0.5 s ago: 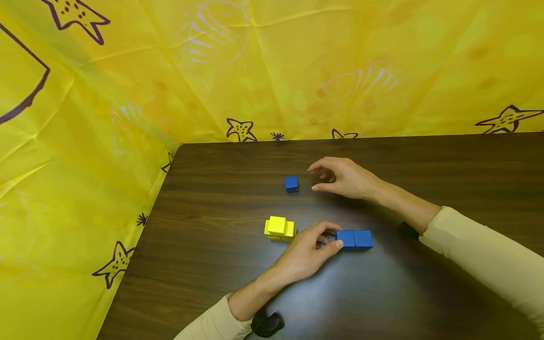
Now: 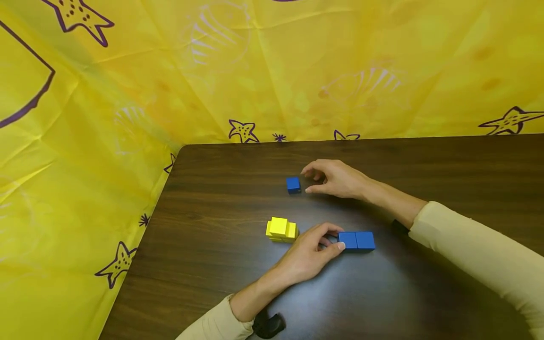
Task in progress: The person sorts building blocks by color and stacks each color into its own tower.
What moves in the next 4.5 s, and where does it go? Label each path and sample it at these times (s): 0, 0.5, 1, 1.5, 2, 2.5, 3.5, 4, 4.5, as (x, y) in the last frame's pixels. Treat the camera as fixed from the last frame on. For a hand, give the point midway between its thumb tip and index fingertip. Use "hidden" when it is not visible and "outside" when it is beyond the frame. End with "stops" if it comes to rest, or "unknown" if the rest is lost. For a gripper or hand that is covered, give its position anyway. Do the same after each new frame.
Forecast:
blue cube block: (293, 185) (293, 185) (293, 185) (293, 186) (298, 185) (305, 185) (331, 187) (343, 195) (350, 203)
right hand: (302, 183) (296, 183) (295, 185) (294, 186) (298, 185) (306, 183) (334, 187) (348, 195) (355, 205)

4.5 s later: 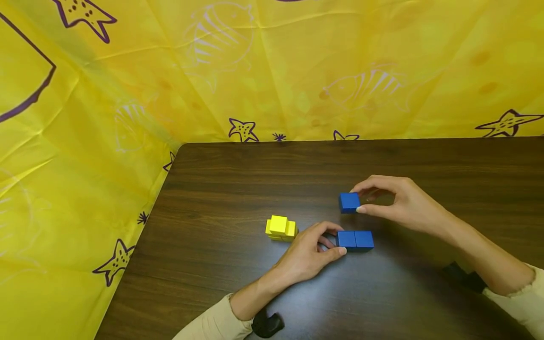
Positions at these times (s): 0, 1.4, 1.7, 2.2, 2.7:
blue cube block: (349, 202) (360, 233) stops
right hand: (355, 204) (365, 236) stops

